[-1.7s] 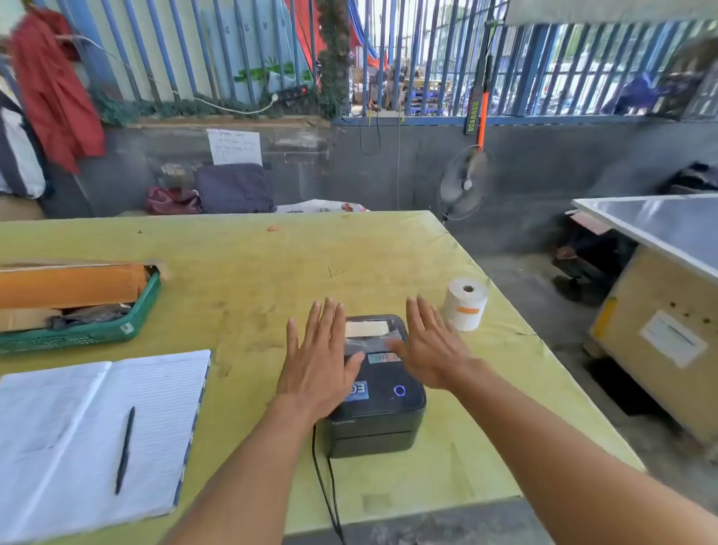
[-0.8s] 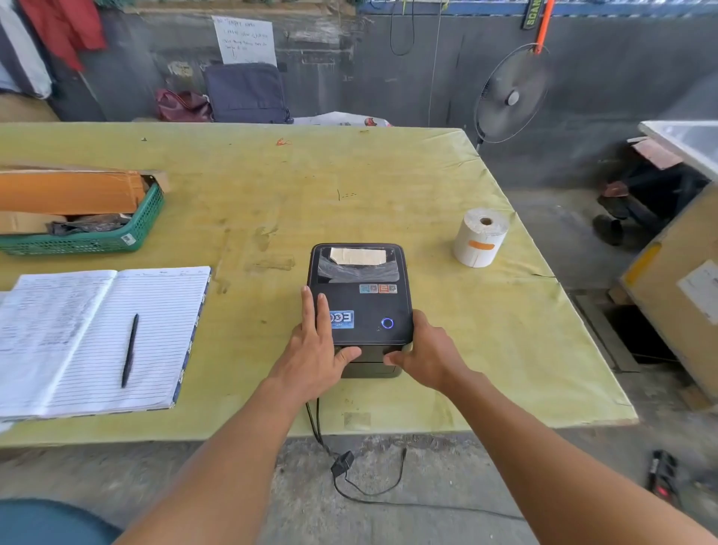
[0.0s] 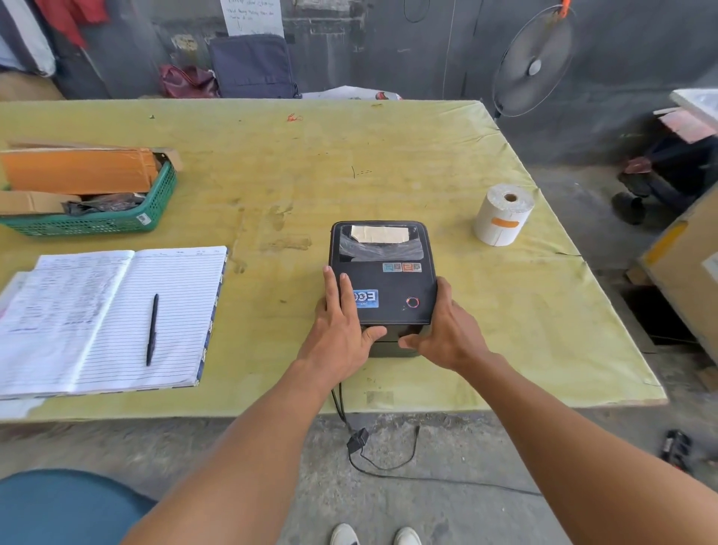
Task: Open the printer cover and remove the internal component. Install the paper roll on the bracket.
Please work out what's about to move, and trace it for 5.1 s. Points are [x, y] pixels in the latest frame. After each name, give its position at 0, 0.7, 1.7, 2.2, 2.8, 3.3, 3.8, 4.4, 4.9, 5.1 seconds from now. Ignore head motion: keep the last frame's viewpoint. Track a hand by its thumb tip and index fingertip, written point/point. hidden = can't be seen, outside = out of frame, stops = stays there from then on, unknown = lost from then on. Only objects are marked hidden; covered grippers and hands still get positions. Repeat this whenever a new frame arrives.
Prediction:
black label printer cover: [381, 273] [382, 197] [382, 172] stops
brown cardboard tube: hidden [379, 264] [379, 264] [379, 264] [379, 260] [440, 254] [500, 307] [511, 312] [507, 299] [494, 302]
black spindle rod: hidden hidden hidden hidden [413, 260] [470, 283] [535, 309] [538, 309] [549, 289] [562, 329]
black plastic end plate: hidden hidden [408, 261] [408, 261] [411, 255] [477, 264] [554, 309] [575, 330] stops
black plastic end plate: hidden hidden [348, 258] [348, 258] [350, 254] [406, 235] [463, 294] [476, 304] [471, 295] [461, 293]
left hand: [384, 322]/[338, 273] [358, 202]/[323, 191] [347, 145]/[322, 168] [341, 275]/[343, 242] [360, 265]/[348, 257] [437, 236]/[419, 245] [489, 291]/[472, 300] [499, 299]/[488, 309] [493, 294]/[487, 301] [475, 293]/[473, 302]
right hand: [400, 341]/[433, 282] [407, 192]/[428, 208] [417, 141]/[427, 152] [411, 281]/[417, 251] [399, 271]/[407, 256] [467, 267]/[467, 273] [543, 307]/[537, 314] [567, 316]/[584, 316] [580, 280]/[571, 284] [562, 294]/[556, 300]

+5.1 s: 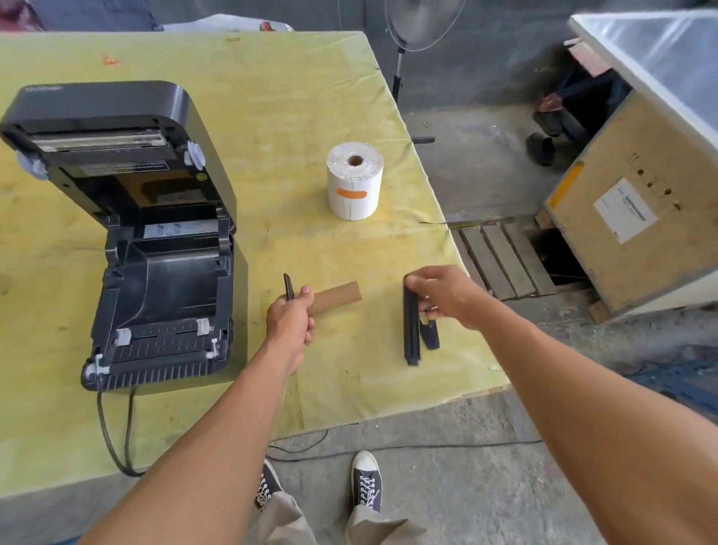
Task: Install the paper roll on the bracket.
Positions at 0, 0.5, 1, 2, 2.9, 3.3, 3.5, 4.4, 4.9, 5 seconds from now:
white paper roll: [355, 180] [355, 180] [355, 180] [355, 180] [355, 180] [355, 180] [351, 182] [352, 173] [356, 206] [356, 216]
brown cardboard tube: [330, 298] [325, 300] [372, 311] [344, 331] stops
black spindle rod: [411, 319] [393, 335] stops
black plastic end plate: [289, 292] [285, 294] [297, 306] [304, 336] stops
orange tape strip: [351, 193] [351, 193] [351, 193] [351, 193] [351, 193] [351, 193] [350, 194] [362, 153] [366, 185] [368, 196]
left hand: [309, 289]/[310, 298] [302, 291]/[305, 301] [300, 296]/[312, 299] [313, 343]/[291, 323] [283, 253]/[280, 229] [306, 229]/[305, 211] [316, 224]/[321, 221] [329, 149]/[330, 168] [327, 163]/[337, 195] [327, 173]/[335, 208]
right hand: [408, 278]/[407, 284] [361, 266]/[369, 277] [363, 290]/[368, 283] [329, 325]/[355, 320] [366, 262]/[385, 267] [373, 206]/[376, 186] [363, 183]/[356, 159] [368, 139]/[366, 159] [370, 182]/[381, 217] [381, 183]/[399, 193]

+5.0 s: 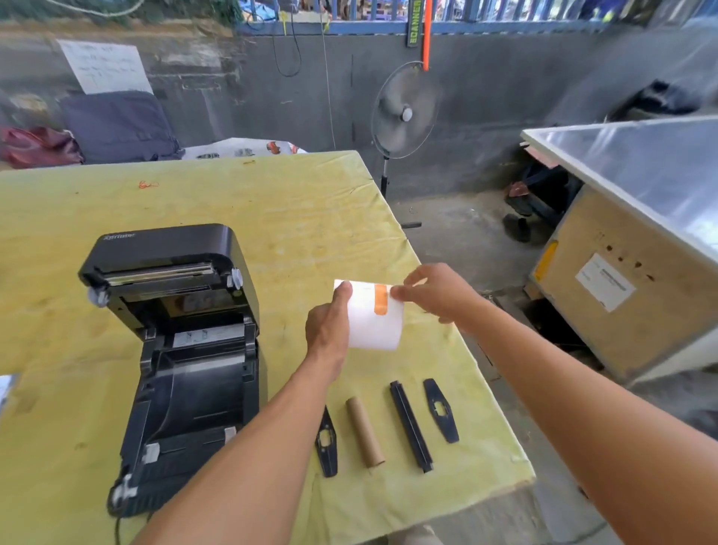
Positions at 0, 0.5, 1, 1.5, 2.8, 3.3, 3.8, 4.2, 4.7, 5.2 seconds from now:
white paper roll: [370, 315] [369, 289] [353, 286] [349, 287] [358, 294] [348, 305] [337, 307] [333, 308] [336, 305] [335, 296]
orange tape strip: [380, 299] [379, 275] [362, 270] [357, 270] [365, 275] [385, 269] [398, 315] [397, 327] stops
left hand: [347, 284]/[353, 311] [348, 259]/[350, 286] [331, 258]/[337, 284] [326, 257]/[332, 283] [332, 266]/[340, 286] [322, 278]/[329, 298] [314, 281]/[320, 299] [310, 283]/[316, 301] [313, 279]/[318, 297] [308, 269]/[315, 291]
right hand: [392, 288]/[406, 294] [387, 261]/[384, 261] [371, 247]/[380, 249] [364, 250]/[349, 249] [387, 251]/[376, 260] [384, 270]/[401, 263] [399, 318]/[396, 310] [401, 328]/[397, 324] [397, 330]/[386, 297] [382, 275]/[387, 273]

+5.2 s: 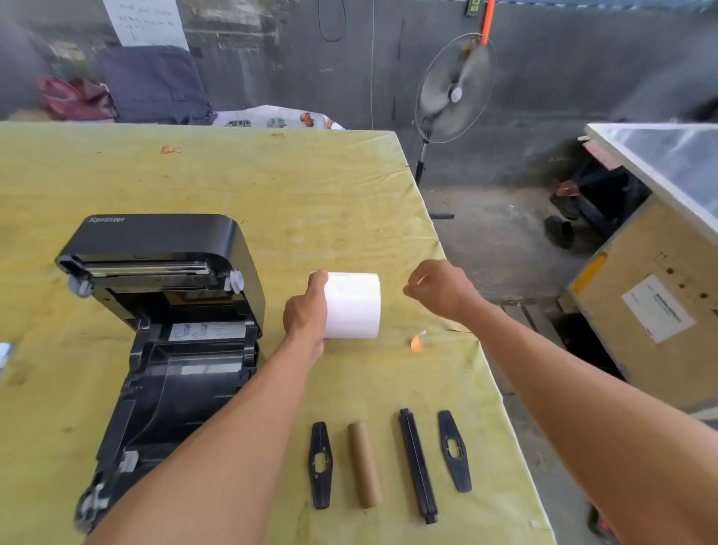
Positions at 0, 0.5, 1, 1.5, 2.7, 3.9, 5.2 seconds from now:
white paper roll: [350, 305] [354, 310] [367, 351] [353, 370] [325, 327] [345, 333] [386, 379]
black spindle rod: [417, 465] [417, 465] [417, 465] [417, 466] [427, 308] [403, 325] [425, 376]
left hand: [322, 272]/[327, 298] [320, 270]/[330, 297] [343, 326]/[354, 342] [327, 345]/[330, 342] [286, 293]/[293, 310] [309, 293]/[310, 316] [366, 350]/[357, 367]
right hand: [406, 287]/[412, 284] [359, 302]/[366, 316] [389, 321]/[383, 345] [419, 426]/[432, 429] [446, 301]/[493, 297] [411, 331]/[388, 325] [446, 438]/[458, 447]

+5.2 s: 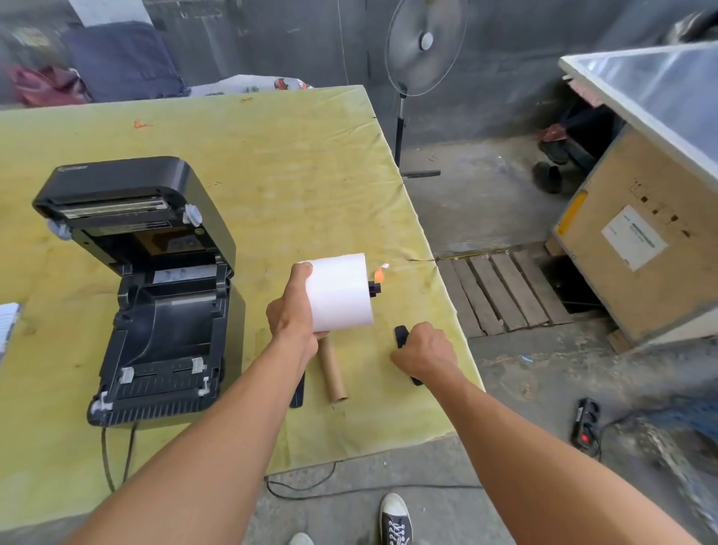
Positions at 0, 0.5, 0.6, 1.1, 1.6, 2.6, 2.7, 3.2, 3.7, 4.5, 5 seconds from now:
white paper roll: [337, 292] [321, 284] [318, 281] [305, 270] [306, 274] [336, 270] [341, 267] [344, 267] [343, 275] [314, 253] [292, 252]
black spindle rod: [372, 289] [358, 282] [355, 279] [344, 267] [351, 273] [286, 272] [291, 269] [298, 274] [299, 281] [265, 255] hidden
black plastic end plate: [407, 353] [389, 316] [382, 292] [336, 272] [330, 286] [368, 254] [374, 247] [371, 240] [367, 246] hidden hidden
black plastic end plate: [298, 390] [298, 390] [298, 390] [298, 390] [298, 390] [298, 390] [298, 390] [295, 365] [300, 358] [255, 250] [239, 253]
left hand: [314, 266]/[312, 286] [298, 256]/[299, 276] [293, 253]/[295, 272] [275, 239]/[277, 261] [277, 240]/[283, 259] [268, 235]/[285, 258] [275, 274]/[274, 284] [291, 372]/[275, 359] [302, 368]/[283, 358] [250, 257]/[270, 243] [237, 253]/[247, 237]
right hand: [402, 346]/[410, 351] [393, 312]/[392, 317] [389, 288]/[390, 302] [369, 279]/[334, 269] [358, 281]/[349, 267] [349, 242]/[360, 262] [355, 240]/[363, 256] [354, 240]/[360, 256] [353, 247]/[362, 264] [320, 222]/[339, 239] [294, 221]/[318, 239]

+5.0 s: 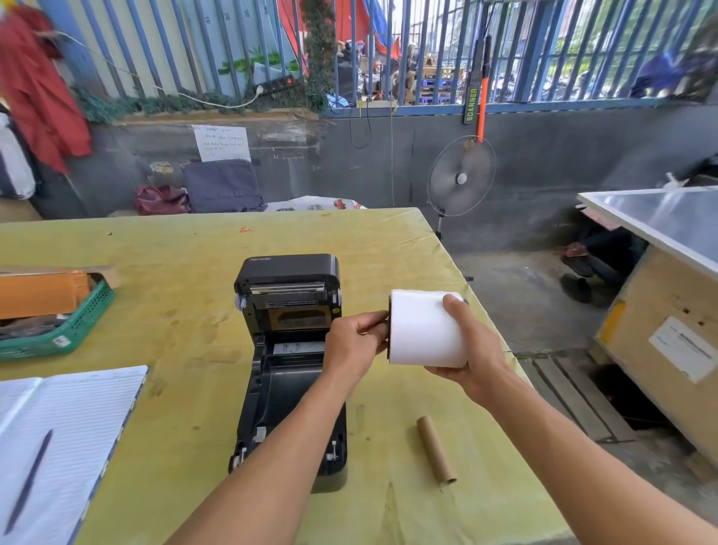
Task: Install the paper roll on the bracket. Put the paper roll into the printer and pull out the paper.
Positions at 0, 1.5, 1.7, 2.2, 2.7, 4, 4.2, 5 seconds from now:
white paper roll: [427, 328] [315, 360] [294, 362] [292, 361] [294, 365] stops
black plastic end plate: hidden [354, 353] [332, 353] [326, 353] [324, 355] stops
black plastic end plate: [389, 326] [268, 360] [248, 361] [252, 358] stops
left hand: [384, 326]/[389, 314] [289, 351]/[301, 347] [270, 355]/[279, 352] [270, 357]/[277, 355] [273, 362]/[276, 360] [273, 364]/[268, 374] [273, 364]/[269, 371] [272, 363]/[259, 375]
right hand: [443, 302]/[441, 320] [339, 363]/[342, 341] [318, 364]/[323, 343] [312, 364]/[310, 349] [311, 368]/[308, 361] [309, 373]/[323, 368] [306, 377]/[329, 359] [307, 373]/[333, 356]

